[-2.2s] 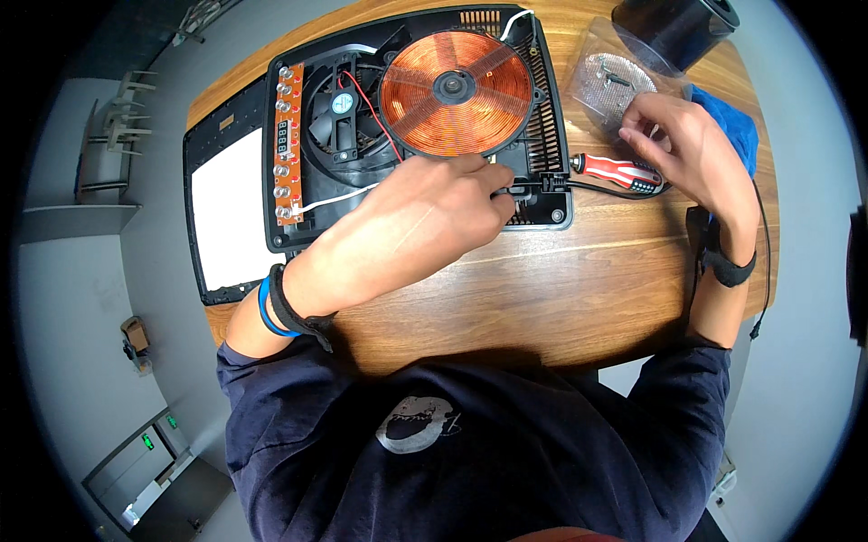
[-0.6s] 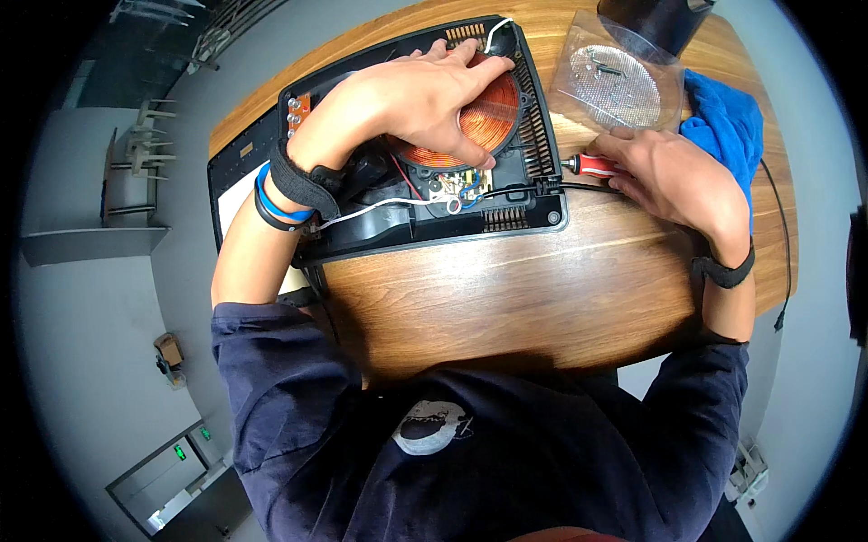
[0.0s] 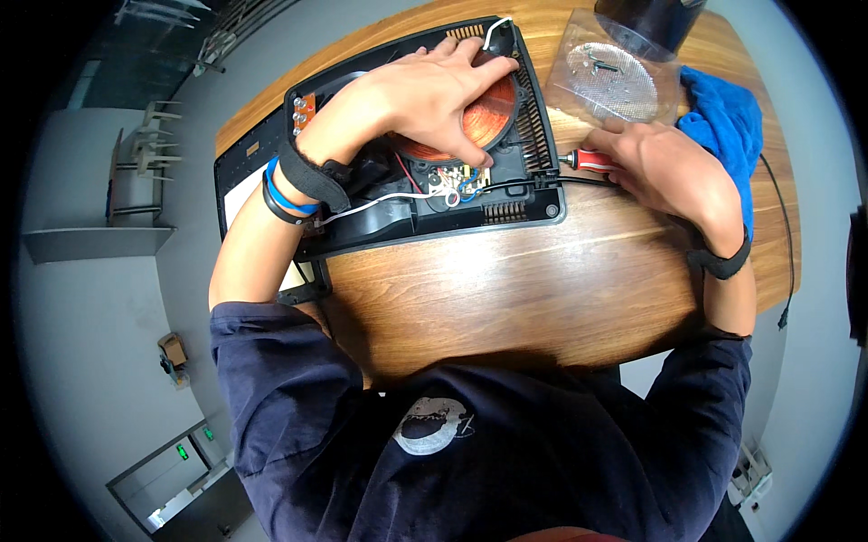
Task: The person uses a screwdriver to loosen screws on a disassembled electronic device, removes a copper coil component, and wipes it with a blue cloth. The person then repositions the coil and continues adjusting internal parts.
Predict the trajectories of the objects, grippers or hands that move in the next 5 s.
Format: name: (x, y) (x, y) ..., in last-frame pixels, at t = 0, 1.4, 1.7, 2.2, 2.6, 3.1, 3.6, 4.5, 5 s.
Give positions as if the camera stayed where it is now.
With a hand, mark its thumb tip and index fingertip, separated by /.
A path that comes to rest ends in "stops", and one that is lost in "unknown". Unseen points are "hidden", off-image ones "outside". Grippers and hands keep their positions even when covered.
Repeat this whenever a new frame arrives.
round copper induction coil: (450, 102) (356, 162) (355, 162) (354, 170) stops
cream circuit board with heat sink: (458, 176) (458, 176) (458, 176) (458, 176) (458, 176) (457, 134) (445, 128) (417, 159) (428, 148)
left hand: (474, 158)/(511, 60) (389, 223)/(417, 113) (394, 214)/(413, 110) (420, 160)/(430, 89) (412, 160)/(427, 102) (469, 121)/(495, 69) (437, 94)/(458, 50) (378, 136)/(393, 103) (397, 129)/(435, 79)

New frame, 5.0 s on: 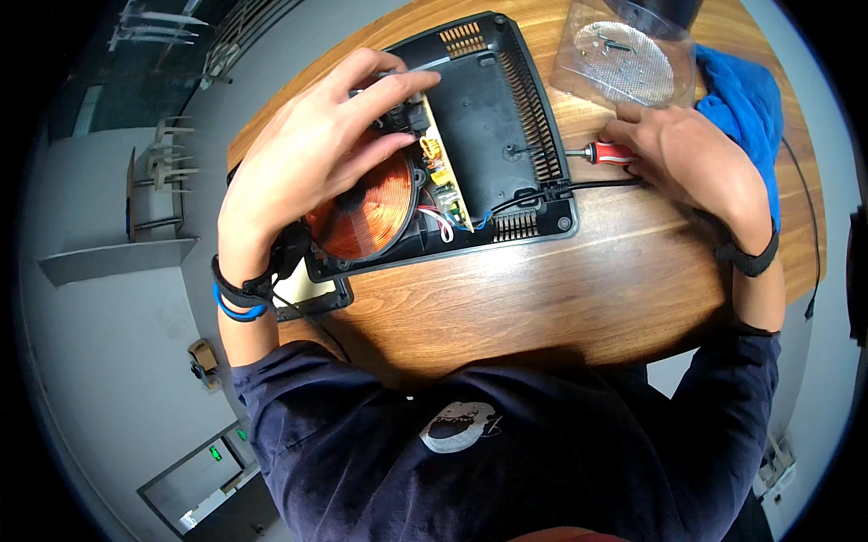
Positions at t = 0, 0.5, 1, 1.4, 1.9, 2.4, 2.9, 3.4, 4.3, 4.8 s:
round copper induction coil: (353, 196) (353, 196) (353, 196) (353, 196) (353, 196) (364, 184) (367, 185) (368, 185) (354, 186) (342, 191)
cream circuit board with heat sink: (433, 156) (428, 159) (420, 160) (412, 157) (466, 145) stops
stars-and-stripes screwdriver: (610, 153) (610, 153) (610, 153) (610, 153) (610, 153) (610, 153) (610, 153) (610, 153) (612, 145) (625, 113)
left hand: (399, 137)/(432, 82) (392, 138)/(404, 90) (376, 141)/(387, 93) (369, 145)/(378, 97) (376, 154)/(408, 81) (385, 216)/(403, 142) (390, 213)/(405, 137) (387, 214)/(403, 138) (361, 253)/(362, 159) (389, 257)/(370, 178)
right hand: (636, 156)/(612, 131) (639, 161)/(615, 131) (638, 151)/(609, 126) (643, 159)/(607, 123) (639, 156)/(611, 128) (643, 160)/(617, 128) (637, 157)/(623, 133) (647, 158)/(619, 129) (654, 158)/(626, 128) (647, 125)/(653, 110)

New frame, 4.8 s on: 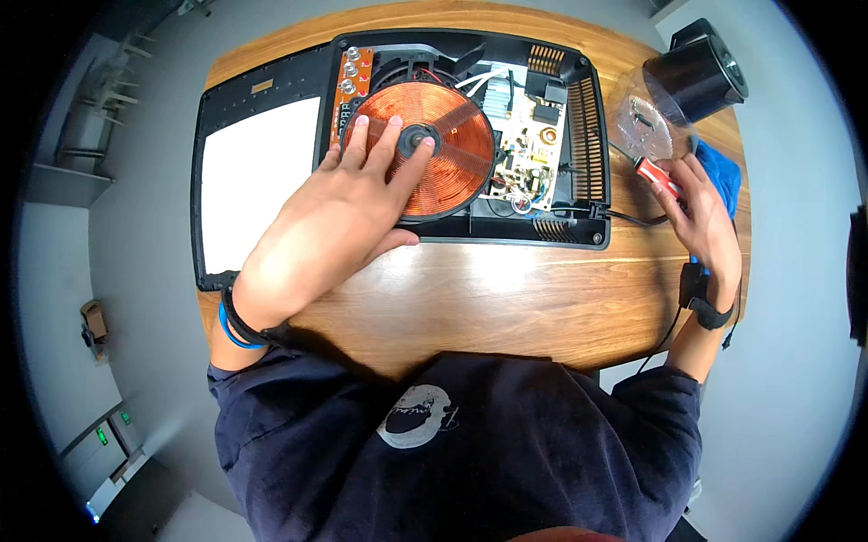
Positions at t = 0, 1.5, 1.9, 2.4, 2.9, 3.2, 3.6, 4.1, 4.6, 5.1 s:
round copper induction coil: (416, 142) (433, 157) (446, 162) (441, 154) (543, 111) (542, 120) (539, 132) stops
cream circuit board with heat sink: (529, 141) (525, 131) (523, 119) (533, 112) (546, 161) hidden hidden hidden hidden hidden
stars-and-stripes screwdriver: (651, 172) (630, 167) (619, 176) (594, 195) hidden hidden hidden (628, 194) (643, 158) (595, 110)
left hand: (406, 233)/(421, 143) (415, 234)/(451, 193) (420, 246)/(451, 203) (429, 238)/(473, 195) (354, 187)/(388, 141) (389, 216)/(417, 169) (383, 227)/(416, 176) (382, 228)/(415, 177) (375, 227)/(417, 183) (378, 250)/(414, 216)
right hand: (656, 184)/(661, 174) (628, 175)/(640, 156) (534, 253)/(470, 127) (513, 205)/(457, 139) (584, 160)/(532, 104) (566, 164)/(524, 121) (594, 194)/(548, 150) (628, 189)/(633, 174) (651, 179)/(658, 168) (623, 136)/(614, 97)

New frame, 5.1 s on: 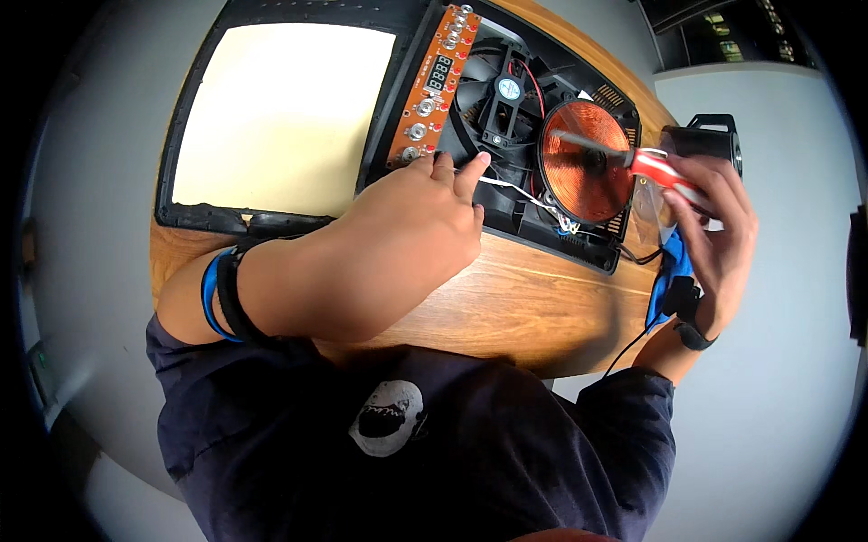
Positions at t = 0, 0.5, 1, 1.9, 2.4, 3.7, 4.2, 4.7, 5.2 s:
stars-and-stripes screwdriver: (651, 165) (592, 140) (586, 144) (576, 102) (575, 107) (574, 104) (592, 120) (593, 169) (612, 194)
left hand: (410, 223)/(453, 197) (429, 228)/(443, 205) (437, 227)/(452, 206) (437, 228)/(438, 211) (426, 231)/(426, 217) (432, 234)/(427, 222) (439, 231)/(440, 216) (460, 197)/(473, 169) (469, 191)/(486, 151)
right hand: (665, 194)/(673, 164) (625, 161)/(616, 131) (628, 172)/(614, 143) (614, 90)/(601, 47) (605, 85)/(604, 61) (618, 122)/(602, 63) (627, 139)/(619, 94) (615, 194)/(610, 159) (621, 214)/(623, 185)

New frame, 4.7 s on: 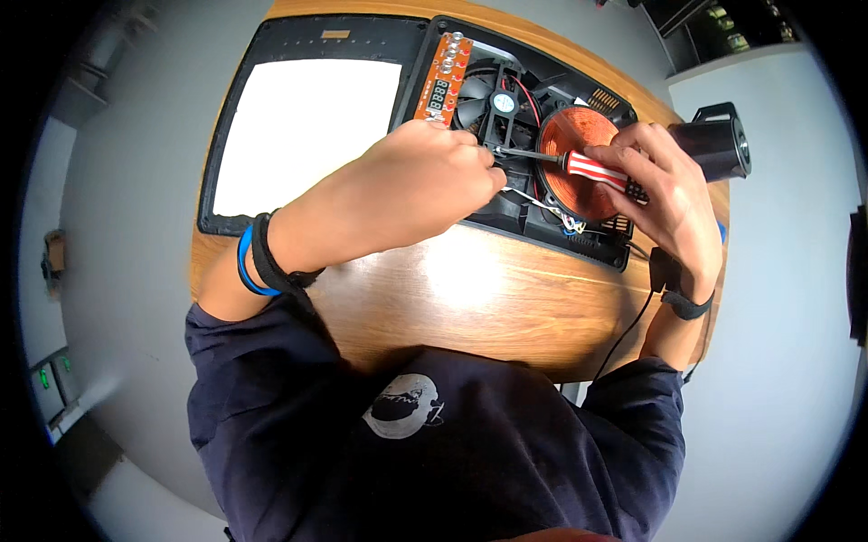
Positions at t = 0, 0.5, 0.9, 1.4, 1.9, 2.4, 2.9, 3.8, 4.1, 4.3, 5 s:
stars-and-stripes screwdriver: (585, 165) (601, 187) (628, 184) (642, 186) (646, 190) (673, 194) (697, 230) (631, 219) (637, 219) stops
small dark screw: (498, 149) hidden hidden hidden hidden hidden hidden hidden (491, 209) (531, 238) (555, 203)
left hand: (466, 203)/(477, 177) (474, 197)/(487, 160) (463, 156)/(480, 148) (475, 140)/(487, 133) (484, 134)/(476, 119) (441, 177)/(445, 163) (423, 180)/(440, 169) (421, 205)/(441, 194) (458, 225)/(466, 217) (514, 244)/(518, 233) (507, 238)/(517, 228)
right hand: (612, 188)/(600, 154) (621, 207)/(618, 178) (648, 207)/(647, 176) (660, 210)/(658, 180) (663, 211)/(665, 187) (681, 209)/(687, 200) (702, 245)/(705, 227) (630, 218)/(638, 201) (608, 204)/(618, 190) (542, 276)/(543, 254) (577, 235)/(580, 214)

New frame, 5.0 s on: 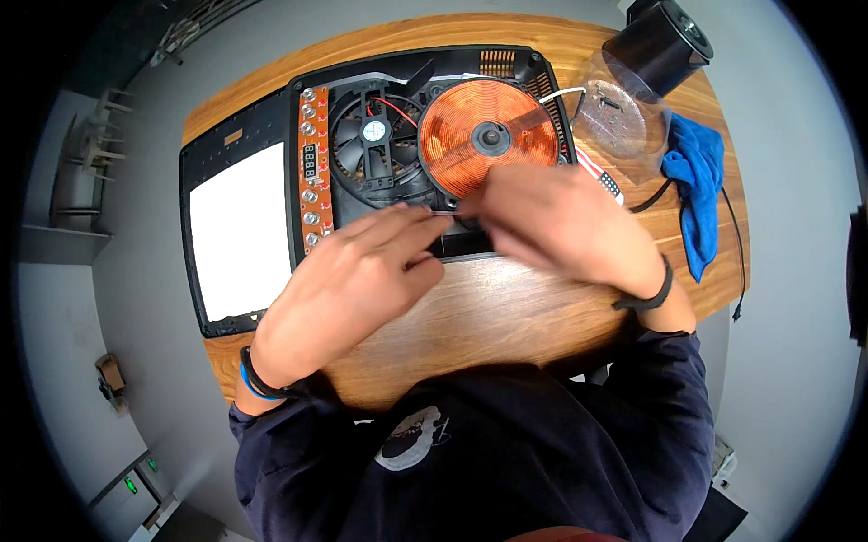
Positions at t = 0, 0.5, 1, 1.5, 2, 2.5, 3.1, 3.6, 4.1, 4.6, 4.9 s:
round copper induction coil: (490, 138) (490, 138) (490, 138) (490, 138) (490, 138) (490, 138) (490, 138) (482, 150) (475, 135) (442, 177) (422, 191)
cream circuit board with heat sink: hidden hidden hidden hidden hidden hidden hidden hidden hidden (499, 170) (486, 158)
blue cloth: (697, 179) (697, 179) (697, 179) (697, 179) (697, 179) (697, 179) (696, 173) (752, 195) (710, 222) (654, 205) (592, 177)
left hand: (419, 269)/(426, 254) (384, 273)/(407, 254) (381, 270)/(406, 250) (373, 270)/(397, 207) (369, 269)/(397, 208) (352, 274)/(365, 226) (406, 231)/(441, 165) (471, 217)/(555, 126) (493, 196)/(548, 98) (454, 258)/(471, 79) (432, 288)/(437, 108)
right hand: (499, 233)/(486, 211) (637, 123)/(633, 105) (598, 174)/(595, 150) (601, 181)/(589, 147) (582, 140)/(585, 118) (574, 153)/(554, 111) (683, 188)/(690, 153) (785, 201)/(792, 173) (734, 165)/(730, 121) (540, 150)/(531, 105) (535, 182)/(517, 137)

